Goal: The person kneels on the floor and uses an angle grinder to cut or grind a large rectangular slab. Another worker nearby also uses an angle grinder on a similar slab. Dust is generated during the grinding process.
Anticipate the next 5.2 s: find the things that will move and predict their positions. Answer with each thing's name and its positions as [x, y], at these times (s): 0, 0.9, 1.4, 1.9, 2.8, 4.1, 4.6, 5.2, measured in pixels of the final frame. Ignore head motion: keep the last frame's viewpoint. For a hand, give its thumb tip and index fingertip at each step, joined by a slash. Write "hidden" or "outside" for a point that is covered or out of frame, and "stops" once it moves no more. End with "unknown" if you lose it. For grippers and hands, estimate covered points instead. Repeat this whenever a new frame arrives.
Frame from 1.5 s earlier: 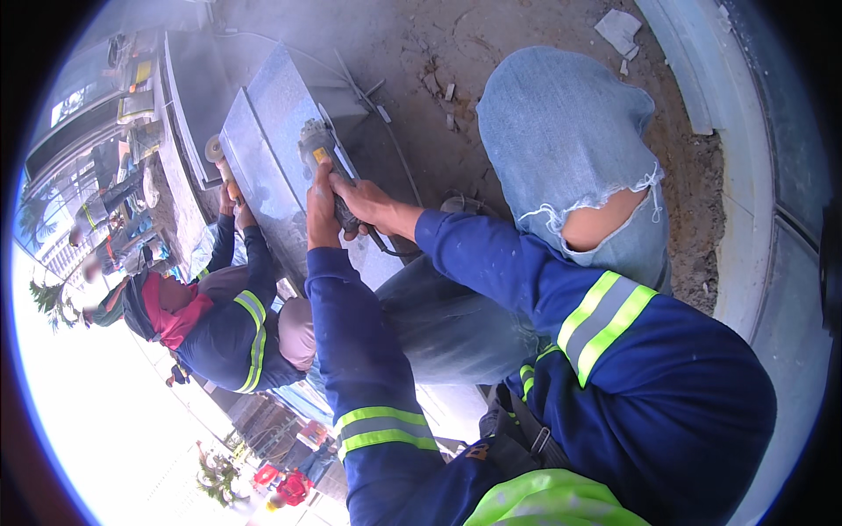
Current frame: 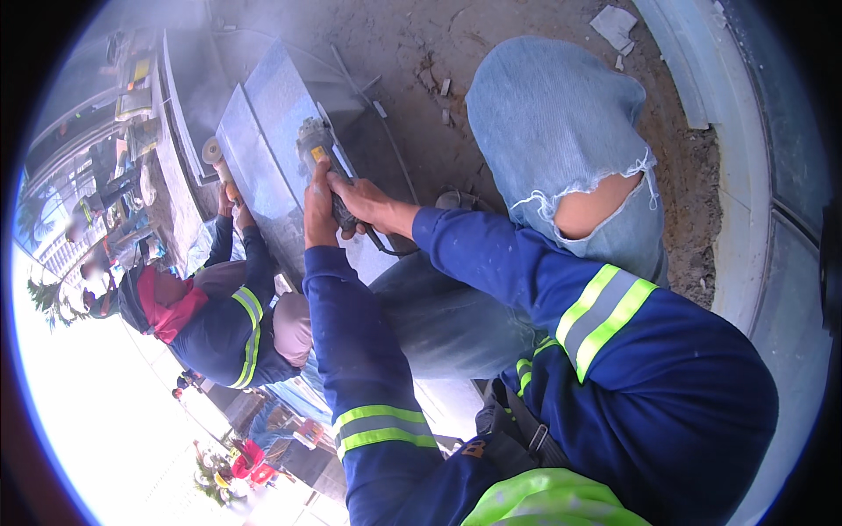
left hand: [322, 157]/[344, 171] [325, 164]/[344, 175] [323, 156]/[344, 169] [325, 165]/[346, 178] [327, 162]/[347, 175] [337, 164]/[354, 179] [331, 165]/[349, 175] [328, 169]/[347, 180]
right hand: [329, 173]/[333, 206] [332, 182]/[337, 214] [329, 174]/[334, 207] [333, 184]/[339, 218] [334, 178]/[337, 212] [341, 179]/[345, 212] [338, 181]/[342, 214] [335, 187]/[340, 223]

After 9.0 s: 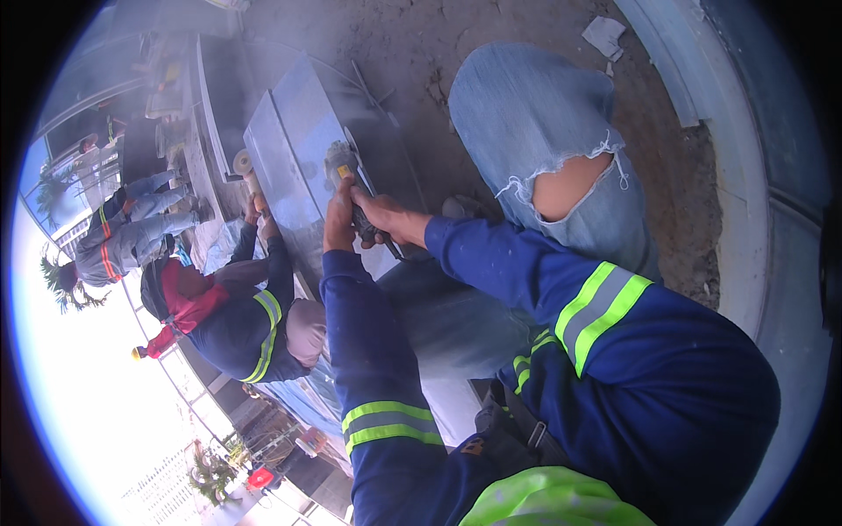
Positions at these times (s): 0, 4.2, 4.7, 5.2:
gray angle grinder with yellow label: [350, 181] outside [432, 37] [413, 102]
left hand: [346, 174]/[361, 184] [606, 406]/[596, 394] [543, 408]/[536, 398] [515, 361]/[507, 355]
right hand: [352, 187]/[354, 222] outside unknown

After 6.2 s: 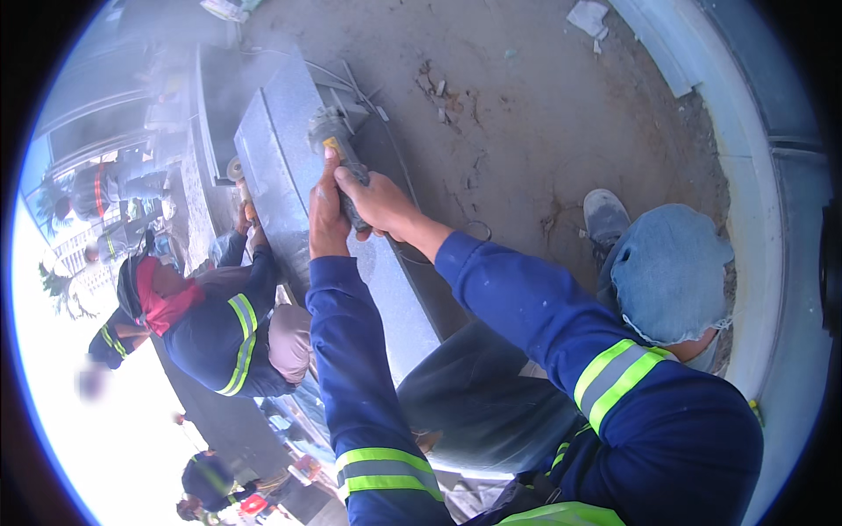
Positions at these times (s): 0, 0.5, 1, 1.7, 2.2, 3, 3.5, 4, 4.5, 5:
gray angle grinder with yellow label: [339, 160] [321, 143] [319, 140] [326, 156] [332, 168] [334, 170] [336, 176] stops
left hand: [327, 152]/[355, 161] [314, 135]/[333, 150] [310, 134]/[332, 148] [316, 151]/[337, 163] [322, 166]/[344, 177] [328, 164]/[347, 174] [330, 170]/[350, 180] stops
right hand: [337, 174]/[347, 191] [322, 150]/[330, 172] [321, 145]/[326, 168] [325, 162]/[327, 187] [332, 176]/[334, 202] [336, 179]/[337, 208] [339, 184]/[341, 214] [337, 184]/[339, 212] [343, 191]/[345, 221] [339, 186]/[344, 216]

